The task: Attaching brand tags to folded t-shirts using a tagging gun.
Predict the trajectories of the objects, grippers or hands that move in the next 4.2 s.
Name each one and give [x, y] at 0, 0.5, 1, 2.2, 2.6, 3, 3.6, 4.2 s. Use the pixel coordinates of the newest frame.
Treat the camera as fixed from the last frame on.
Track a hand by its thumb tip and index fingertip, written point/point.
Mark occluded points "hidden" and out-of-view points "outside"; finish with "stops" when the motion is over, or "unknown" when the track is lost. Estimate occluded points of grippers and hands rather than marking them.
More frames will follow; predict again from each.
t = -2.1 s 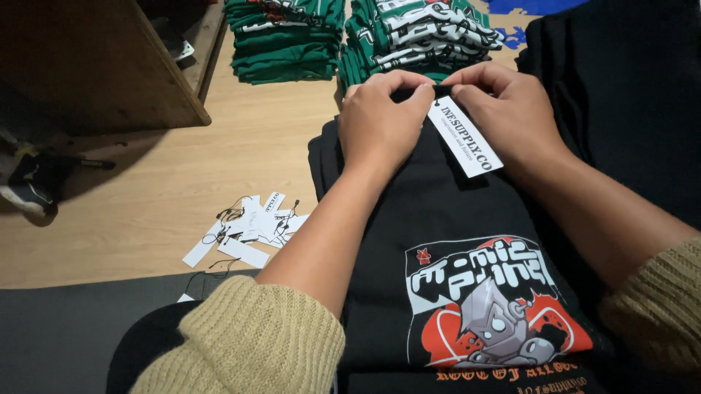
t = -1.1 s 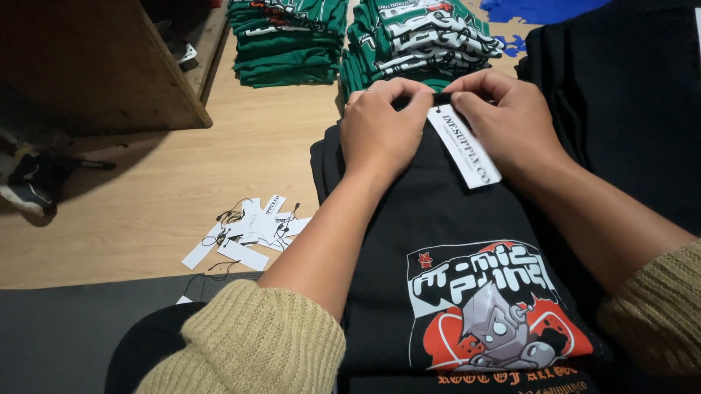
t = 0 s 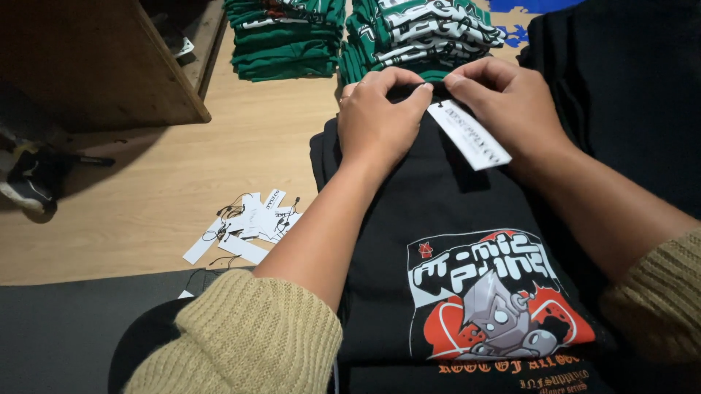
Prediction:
left hand: [424, 90]/[418, 92] [422, 92]/[421, 94] [422, 89]/[419, 94] [423, 89]/[421, 93] [422, 90]/[419, 94] [398, 94]/[416, 77] [404, 97]/[409, 86] [395, 78]/[413, 87]
right hand: [453, 87]/[448, 88] [456, 93]/[450, 93] [452, 96]/[451, 97] [458, 91]/[450, 95] [450, 94]/[448, 91] [463, 97]/[452, 88] [455, 100]/[466, 84] [485, 88]/[459, 82]

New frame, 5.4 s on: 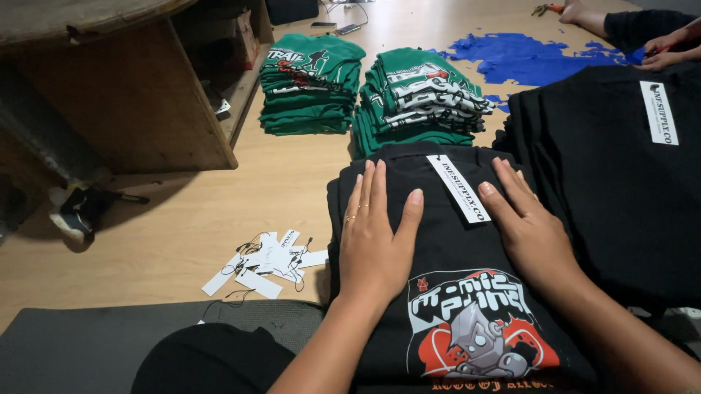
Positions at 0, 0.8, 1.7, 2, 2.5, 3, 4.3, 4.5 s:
white brand tag: [459, 188] [459, 188] [456, 165] [448, 149] [450, 180] [446, 181] [456, 181] [456, 181]
left hand: [417, 200]/[379, 168] [412, 185]/[389, 165] [442, 179]/[442, 154] [431, 169]/[436, 153] [424, 169]/[432, 147] [432, 174]/[447, 158] [447, 184]/[435, 138] [410, 166]/[393, 133]
right hand: [486, 193]/[494, 169] [492, 189]/[494, 168] [494, 186]/[464, 165] [482, 180]/[462, 162] [471, 181]/[459, 178] [462, 189]/[463, 180] [486, 172]/[480, 153] [480, 179]/[482, 152]

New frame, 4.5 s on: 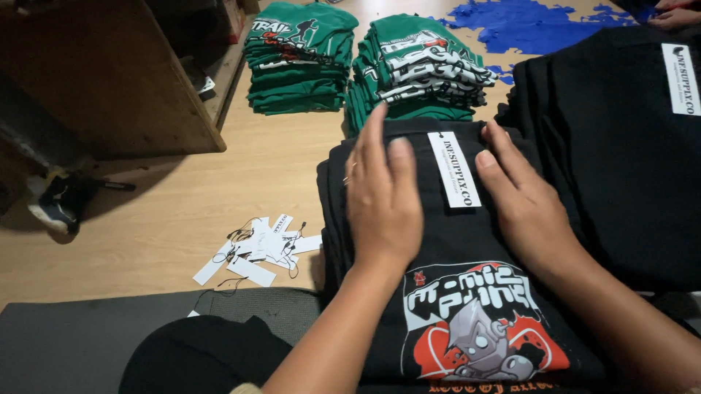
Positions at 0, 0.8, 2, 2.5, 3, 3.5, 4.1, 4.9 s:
left hand: [406, 150]/[386, 113] [404, 173]/[360, 148] [392, 179]/[358, 159] [357, 151]/[354, 143] [351, 146]/[344, 160] [436, 155]/[415, 133] [432, 173]/[400, 135] [414, 221]/[365, 184]
right hand: [485, 162]/[487, 131] [498, 173]/[514, 141] [506, 179]/[515, 150] [515, 154]/[514, 139] [520, 143]/[518, 152] [486, 150]/[473, 133] [495, 166]/[499, 132] [517, 201]/[520, 174]

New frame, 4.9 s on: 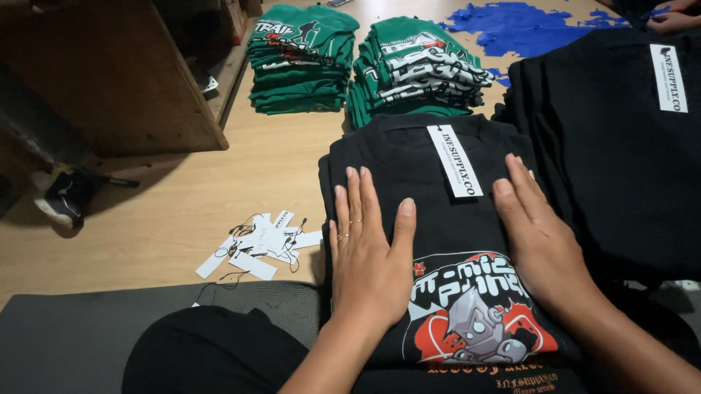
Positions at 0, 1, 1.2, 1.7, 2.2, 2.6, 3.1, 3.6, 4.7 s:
black t-shirt with robot print: [453, 242] [447, 235] [448, 233] [445, 230] [448, 234] [449, 233] [451, 223] [452, 222] [452, 231]
left hand: [407, 207]/[361, 174] [356, 203]/[329, 203] [348, 194]/[329, 190] [350, 171]/[318, 181] [347, 127]/[348, 147] [349, 130]/[343, 132] [346, 122]/[332, 112] [348, 127]/[346, 119] [352, 155]/[314, 138]
right hand: [504, 190]/[509, 166] [523, 197]/[546, 194] [523, 196]/[554, 184] [524, 173]/[551, 172] [512, 136]/[516, 138] [510, 135]/[516, 126] [528, 113]/[536, 100] [531, 113]/[516, 116] [515, 156]/[554, 126]

